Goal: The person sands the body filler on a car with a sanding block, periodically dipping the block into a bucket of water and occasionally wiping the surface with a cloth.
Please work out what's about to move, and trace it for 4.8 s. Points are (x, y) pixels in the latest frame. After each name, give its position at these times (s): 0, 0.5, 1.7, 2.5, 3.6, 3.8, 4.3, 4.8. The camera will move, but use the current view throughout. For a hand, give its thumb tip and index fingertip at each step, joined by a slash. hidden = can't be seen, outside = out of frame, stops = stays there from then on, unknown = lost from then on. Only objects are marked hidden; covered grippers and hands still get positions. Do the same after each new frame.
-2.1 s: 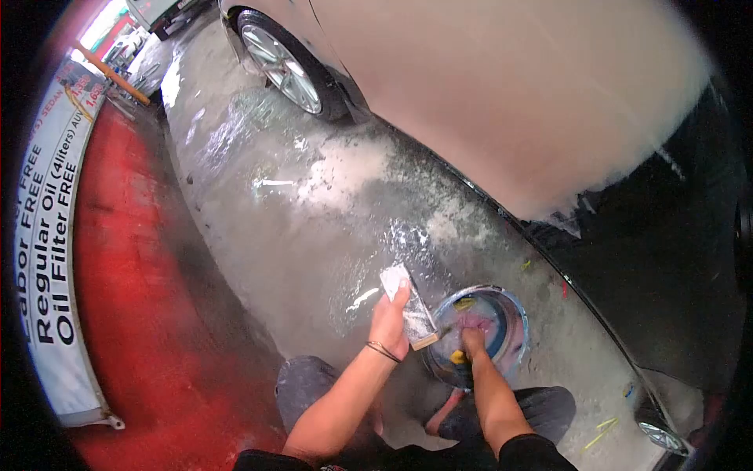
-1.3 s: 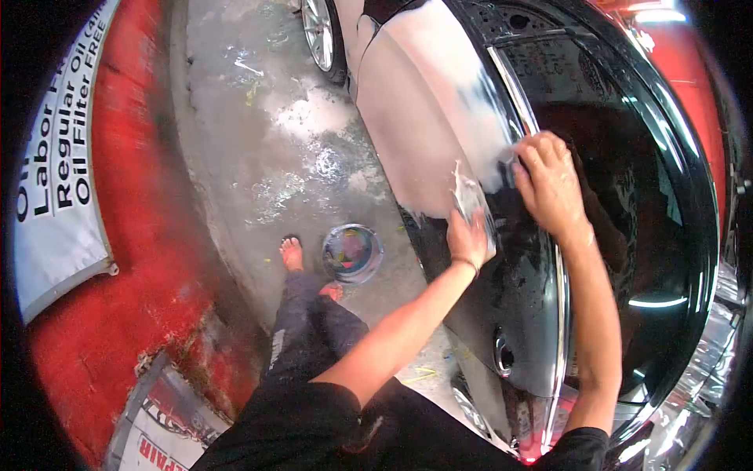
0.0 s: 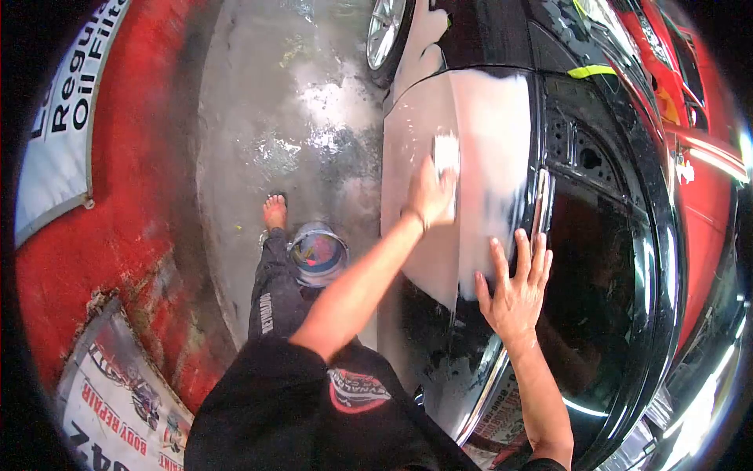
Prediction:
sanding block wrapped in sandpaper: (446, 178) (441, 139) (435, 100) (434, 98) (446, 197) (445, 225) (439, 194) (434, 169)
left hand: (449, 170)/(439, 163) (444, 119)/(443, 122) (440, 90)/(432, 92) (442, 92)/(432, 92) (450, 193)/(437, 182) (448, 218)/(437, 206) (445, 192)/(431, 187) (440, 167)/(428, 162)

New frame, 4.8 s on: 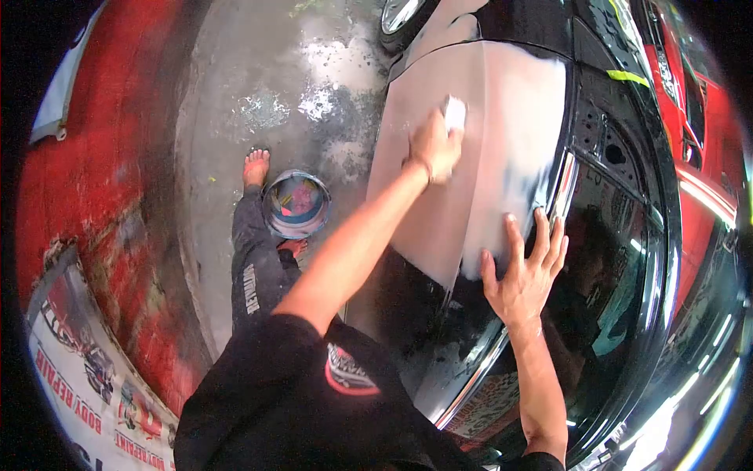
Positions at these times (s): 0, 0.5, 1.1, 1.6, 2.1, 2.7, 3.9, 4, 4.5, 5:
sanding block wrapped in sandpaper: (449, 134) (447, 82) (462, 80) (456, 69) (466, 89) (464, 105) (413, 192) (423, 251) (432, 273) (437, 290)
left hand: (457, 133)/(443, 126) (456, 72)/(440, 71) (470, 69)/(451, 68) (466, 58)/(450, 60) (475, 81)/(464, 77) (474, 97)/(460, 94) (423, 199)/(409, 191) (430, 248)/(417, 230) (439, 266)/(426, 256) (447, 287)/(438, 266)

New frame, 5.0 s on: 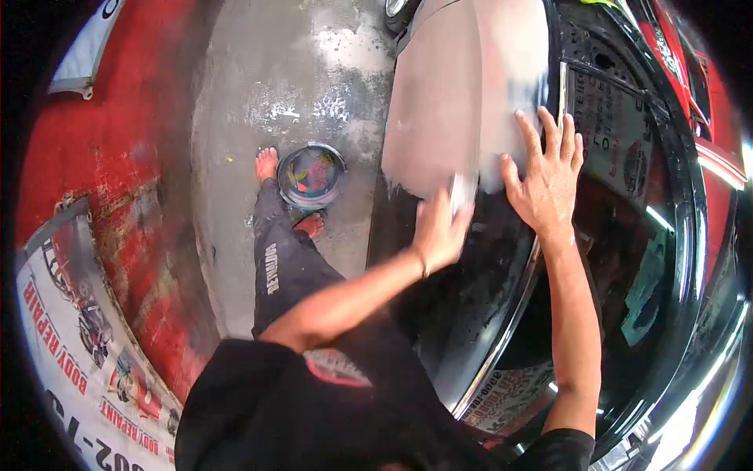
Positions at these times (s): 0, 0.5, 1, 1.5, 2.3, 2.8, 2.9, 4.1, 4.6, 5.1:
sanding block wrapped in sandpaper: (456, 212) (456, 233) (454, 229) (447, 206) (440, 201) (433, 208) (434, 191) (438, 80) (443, 145) (448, 161)
left hand: (467, 207)/(456, 187) (465, 229)/(456, 215) (463, 228)/(451, 214) (457, 201)/(442, 186) (451, 193)/(436, 179) (443, 205)/(427, 197) (441, 181)/(426, 166) (444, 77)/(432, 72) (447, 143)/(435, 123) (456, 157)/(443, 136)

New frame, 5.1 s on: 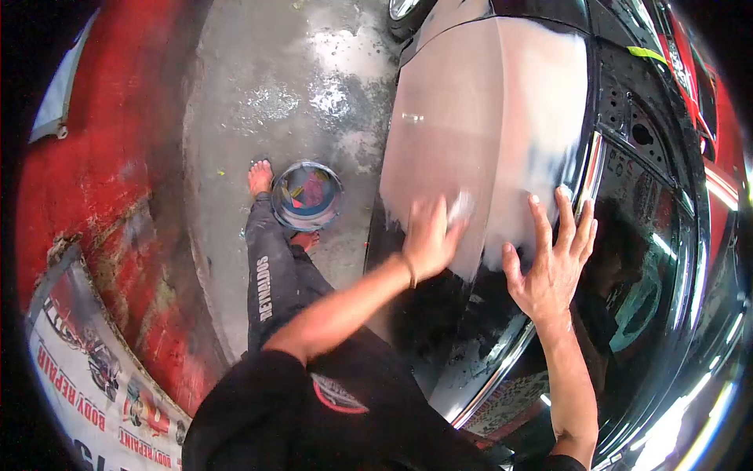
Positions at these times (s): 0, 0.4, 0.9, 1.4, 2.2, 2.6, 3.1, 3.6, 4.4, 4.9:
sanding block wrapped in sandpaper: (452, 226) (453, 224) (443, 225) (421, 203) (448, 135) (456, 132) (470, 95) (480, 76) (477, 53) (478, 40)
left hand: (461, 222)/(448, 197) (463, 222)/(451, 196) (448, 221)/(434, 196) (430, 202)/(416, 189) (455, 132)/(439, 119) (465, 130)/(449, 115) (481, 90)/(463, 88) (492, 61)/(479, 56) (487, 42)/(476, 40) (492, 33)/(482, 30)

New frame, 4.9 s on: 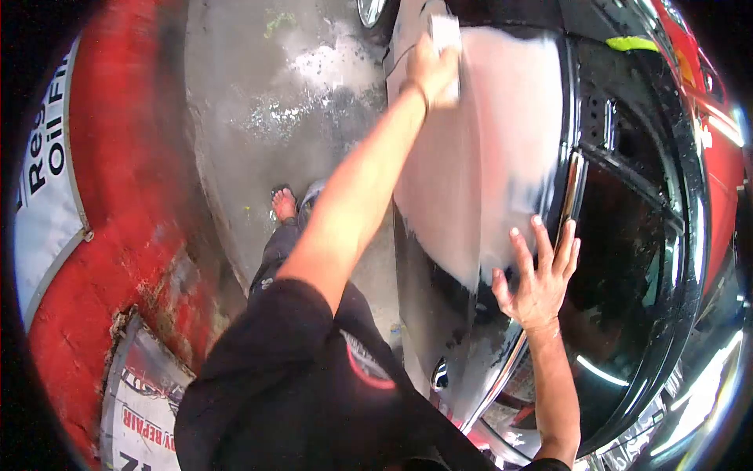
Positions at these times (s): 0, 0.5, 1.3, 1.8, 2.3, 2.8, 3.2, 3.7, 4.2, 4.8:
sanding block wrapped in sandpaper: (445, 61) (449, 118) (432, 104) (440, 154) (435, 205) (317, 305) (274, 303) (191, 296) (83, 274) (83, 77)
left hand: (457, 51)/(446, 47) (461, 108)/(444, 107) (442, 99)/(425, 97) (446, 158)/(431, 150) (444, 207)/(427, 197) (324, 303)/(317, 288) (200, 343)/(200, 339) (162, 313)/(159, 305) (68, 267)/(79, 239) unknown
right hand: (505, 268)/(517, 230) (503, 269)/(513, 232) (503, 272)/(513, 234) (501, 276)/(511, 242) (500, 277)/(514, 254) (494, 287)/(516, 257) (394, 300)/(409, 274) (336, 290)/(346, 285) (101, 269)/(112, 220) (99, 63)/(105, 42)

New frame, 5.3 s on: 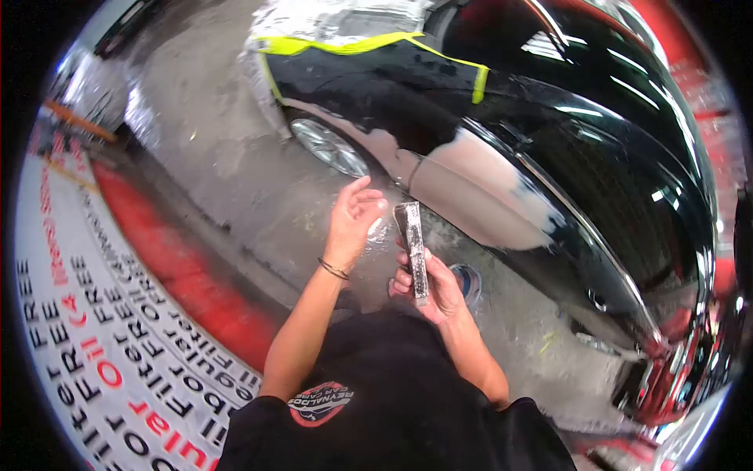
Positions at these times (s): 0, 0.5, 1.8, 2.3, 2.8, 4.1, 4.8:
sanding block wrapped in sandpaper: (413, 252) (476, 245) (426, 257) (410, 278) (442, 267) (485, 208) (542, 246)
left hand: (381, 205)/(367, 178) (462, 243)/(461, 232) (444, 246)/(450, 251) (555, 234)/(574, 238) (556, 237)/(578, 248) (552, 233)/(574, 247) (560, 237)/(574, 248)
right hand: (430, 252)/(401, 238) (483, 248)/(476, 239) (430, 257)/(432, 254) (418, 289)/(417, 276) (451, 271)/(441, 267) (490, 205)/(487, 215) (548, 244)/(541, 250)

